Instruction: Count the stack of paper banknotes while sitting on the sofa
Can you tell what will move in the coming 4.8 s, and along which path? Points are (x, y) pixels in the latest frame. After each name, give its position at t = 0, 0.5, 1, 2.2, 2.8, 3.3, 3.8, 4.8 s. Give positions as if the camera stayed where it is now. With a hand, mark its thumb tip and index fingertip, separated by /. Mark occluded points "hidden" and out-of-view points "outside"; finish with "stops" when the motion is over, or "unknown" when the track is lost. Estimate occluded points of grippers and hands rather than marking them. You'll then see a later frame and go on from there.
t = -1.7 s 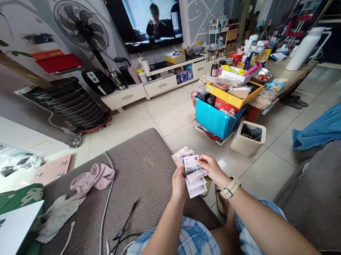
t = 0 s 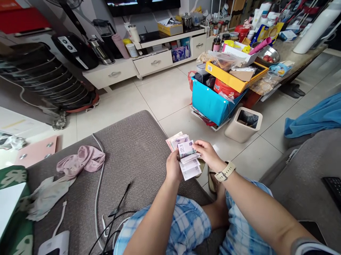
stack of paper banknotes: (186, 156) (186, 156) (191, 158) (179, 156) (164, 165) (177, 188) (174, 208) (187, 174)
left hand: (180, 148)/(182, 148) (180, 148)/(182, 148) (189, 152)/(191, 151) (174, 149)/(175, 149) (157, 162)/(160, 159) (170, 181)/(172, 182) (169, 195)/(171, 195) (185, 167)/(183, 162)
right hand: (191, 145)/(194, 150) (191, 145)/(193, 150) (189, 166)/(192, 146) (183, 174)/(184, 140) (168, 185)/(175, 156) (179, 209)/(183, 179) (186, 249)/(187, 236) (191, 160)/(197, 165)

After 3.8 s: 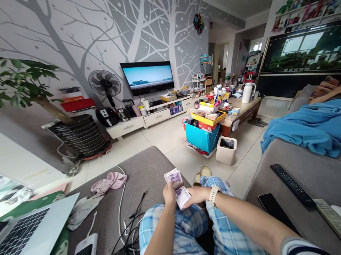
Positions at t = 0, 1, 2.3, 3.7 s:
stack of paper banknotes: (177, 186) (185, 174) (188, 174) (189, 175)
left hand: (174, 179)/(176, 181) (183, 169)/(182, 168) (183, 170)/(184, 170) (184, 169)/(186, 172)
right hand: (186, 209)/(187, 202) (187, 164)/(190, 167) stops

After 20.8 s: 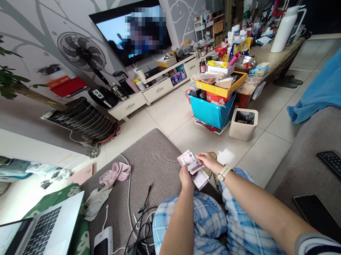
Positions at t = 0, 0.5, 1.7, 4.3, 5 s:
right hand: (195, 156)/(198, 162) (194, 161)/(199, 161) (196, 160)/(200, 162) (195, 163)/(196, 163) (194, 158)/(199, 163)

